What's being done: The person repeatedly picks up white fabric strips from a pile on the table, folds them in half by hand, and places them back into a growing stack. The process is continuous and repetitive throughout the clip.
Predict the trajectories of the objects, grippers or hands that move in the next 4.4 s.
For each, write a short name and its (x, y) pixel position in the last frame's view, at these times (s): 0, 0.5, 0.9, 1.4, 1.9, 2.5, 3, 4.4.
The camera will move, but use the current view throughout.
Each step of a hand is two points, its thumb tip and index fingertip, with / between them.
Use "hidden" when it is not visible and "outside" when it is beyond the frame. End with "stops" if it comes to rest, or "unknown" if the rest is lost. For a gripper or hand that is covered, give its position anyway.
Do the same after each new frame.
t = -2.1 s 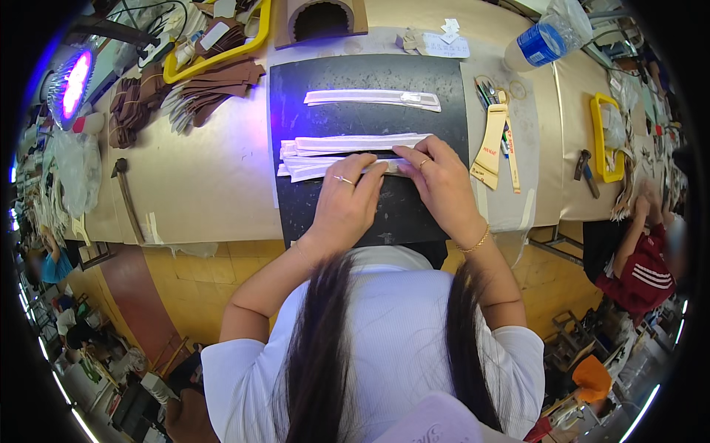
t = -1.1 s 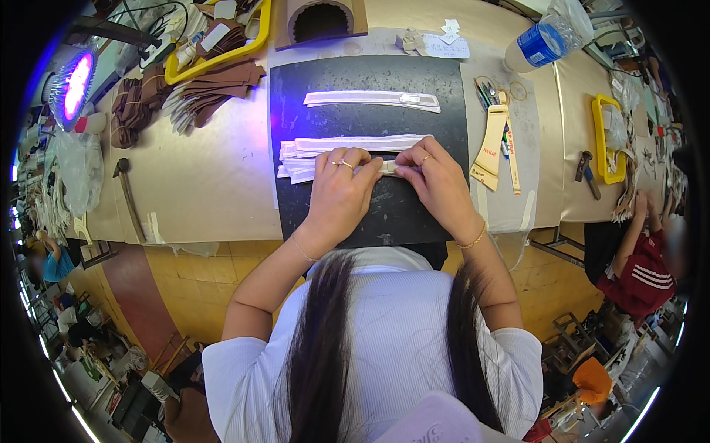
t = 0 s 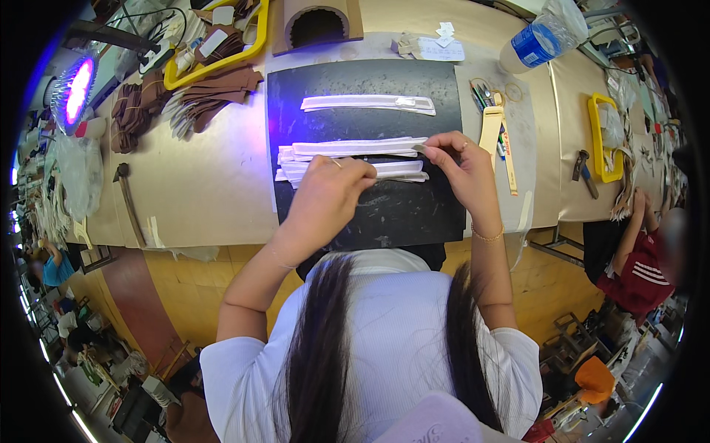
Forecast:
white fabric strip: (353, 167) (337, 90) stops
small adhesive patch: (420, 147) (403, 143) (401, 145) (401, 144) (402, 145) (407, 145) hidden hidden
left hand: (366, 181)/(368, 176) (361, 111)/(362, 96) (383, 178)/(386, 163) (388, 174)/(392, 154) (391, 174)/(393, 151) (388, 169)/(391, 152) (383, 155)/(384, 144) (375, 156)/(375, 148)
right hand: (427, 148)/(426, 147) (403, 143)/(408, 137) (402, 144)/(408, 136) (402, 142)/(413, 128) (403, 146)/(414, 128) (423, 127)/(433, 112) (393, 47)/(397, 40) (446, 157)/(463, 150)

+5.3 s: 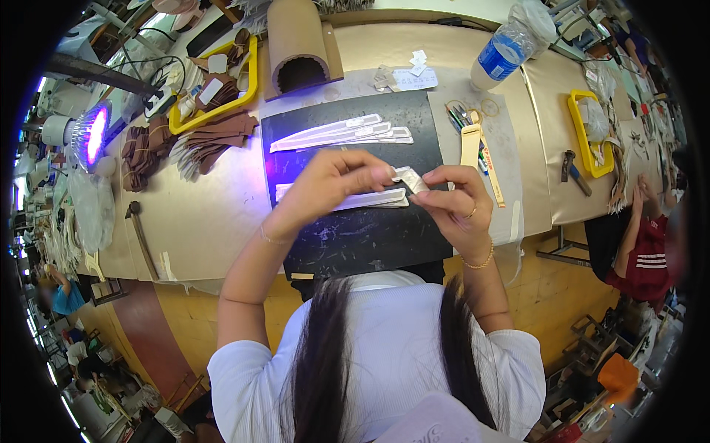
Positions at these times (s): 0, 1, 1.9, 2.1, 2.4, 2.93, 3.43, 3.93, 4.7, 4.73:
small adhesive patch: (409, 179) (392, 207) (392, 209) (394, 210) (394, 196) (402, 203) (409, 219) (395, 176) (388, 179) (388, 179)
clear backing film: hidden hidden hidden hidden (440, 197) (512, 256) hidden hidden hidden hidden
left hand: (383, 175)/(385, 174) (383, 198)/(387, 205) (383, 196)/(390, 206) (384, 198)/(390, 204) (380, 184)/(387, 188) (385, 188)/(391, 194) (395, 207)/(391, 218) (371, 206)/(372, 188) (376, 215)/(379, 190) (376, 214)/(380, 189)
right hand: (412, 198)/(420, 194) (399, 202)/(402, 199) (399, 206)/(401, 200) (396, 207)/(401, 200) (442, 211)/(453, 205) (516, 264)/(517, 264) (422, 228)/(424, 223) (403, 176)/(405, 176) (392, 182)/(398, 186) (392, 181)/(398, 186)

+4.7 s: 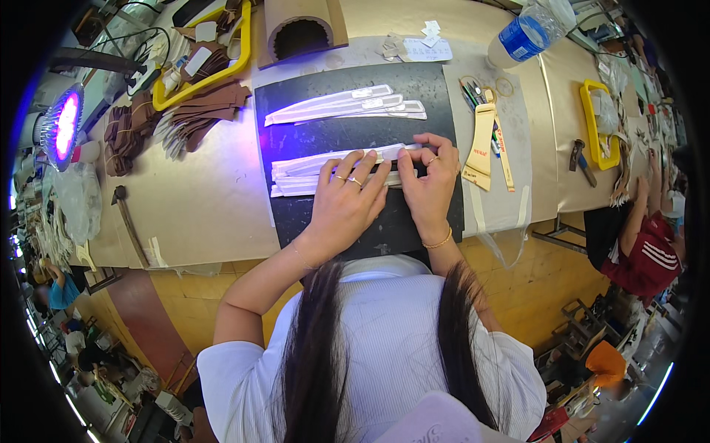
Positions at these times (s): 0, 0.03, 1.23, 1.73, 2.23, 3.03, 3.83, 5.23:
white fabric strip: (344, 158) (344, 158) (344, 152) (349, 149) (327, 103) (327, 103) (327, 103) hidden
white fabric strip: hidden hidden hidden hidden (348, 153) (339, 155) (343, 154) (327, 101)
small adhesive patch: (396, 153) (396, 153) (392, 150) (444, 138) (394, 146) (379, 149) (387, 150) hidden
left hand: (380, 190)/(385, 164) (381, 189)/(385, 162) (373, 160)/(375, 145) (361, 150)/(361, 144) (360, 147)/(358, 134) (369, 184)/(369, 171) (368, 162)/(370, 144) (353, 111)/(350, 91)
right hand: (398, 154)/(405, 160) (398, 154)/(405, 159) (409, 151)/(412, 142) (449, 140)/(450, 136) (398, 146)/(403, 143) (383, 146)/(391, 145) (431, 101)/(437, 95) (406, 54)/(406, 48)

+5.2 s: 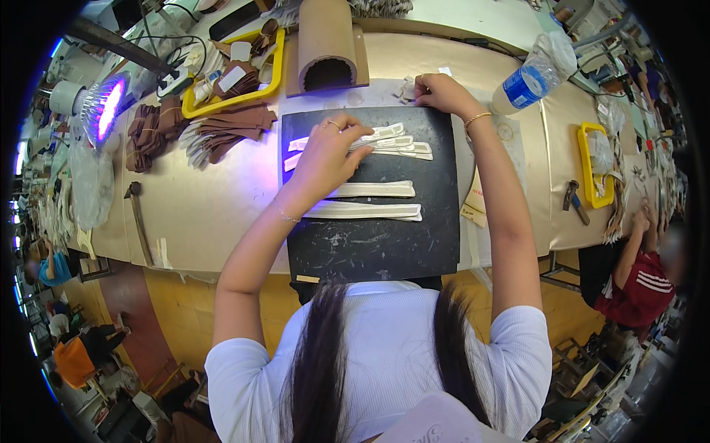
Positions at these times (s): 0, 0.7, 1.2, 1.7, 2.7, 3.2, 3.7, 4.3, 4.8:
small adhesive patch: (417, 89) (396, 184) (388, 188) (386, 188) (382, 189) (382, 188) (383, 188) (384, 188) (424, 184)
left hand: (368, 151)/(367, 133) (369, 210)/(372, 200) (372, 212)/(373, 201) (376, 210)/(379, 193) (371, 195)/(372, 183) (370, 195)/(373, 180) (369, 195)/(372, 181) (370, 195)/(372, 183) (365, 196)/(371, 190)
right hand: (419, 101)/(420, 95) (404, 175)/(405, 176) (393, 187)/(401, 186) (393, 186)/(400, 187) (394, 195)/(389, 184) (393, 195)/(394, 185) (393, 193)/(397, 186) (395, 196)/(400, 188) (429, 188)/(431, 180)

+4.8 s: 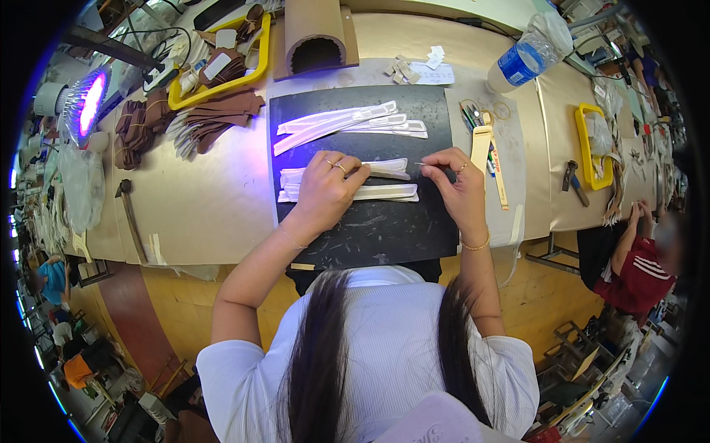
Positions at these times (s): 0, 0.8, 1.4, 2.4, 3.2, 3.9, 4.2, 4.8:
white fabric strip: (345, 171) (344, 169) (337, 143) (338, 123) (338, 123) (338, 123) (338, 123) hidden
white fabric strip: hidden hidden (345, 168) (342, 169) (342, 169) (344, 167) (340, 169) (336, 120)
small adhesive patch: (419, 164) (426, 157) (425, 160) (377, 164) (377, 164) hidden hidden hidden
left hand: (359, 178)/(364, 171) (361, 175)/(360, 171) (349, 144)/(348, 138) (367, 202)/(364, 181) (375, 200)/(370, 169) (359, 175)/(359, 163) (356, 175)/(354, 169) (348, 120)/(345, 107)
right hand: (426, 167)/(427, 159) (431, 159)/(431, 151) (433, 157)/(432, 150) (377, 162)/(387, 164) (377, 162)/(389, 163) (423, 81)/(424, 71) (417, 82)/(417, 72) (426, 75)/(425, 72)

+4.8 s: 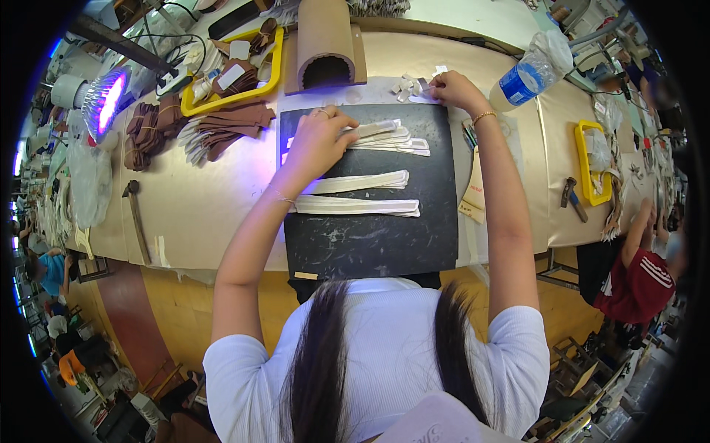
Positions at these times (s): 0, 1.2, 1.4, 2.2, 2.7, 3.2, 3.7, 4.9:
small adhesive patch: hidden (437, 103) (419, 127) (386, 168) (385, 179) (383, 179) (382, 180) (384, 167)
left hand: (354, 136)/(352, 123) (408, 78)/(403, 71) (400, 116)/(395, 121) (379, 176)/(378, 173) (381, 216)/(374, 198) (384, 215)/(376, 189) (386, 212)/(378, 184) (364, 171)/(363, 165)
right hand: (430, 94)/(429, 91) (441, 106)/(439, 104) (428, 136)/(423, 123) (395, 166)/(393, 166) (388, 175)/(397, 175) (386, 176)/(396, 177) (386, 180)/(396, 175) (421, 92)/(425, 89)

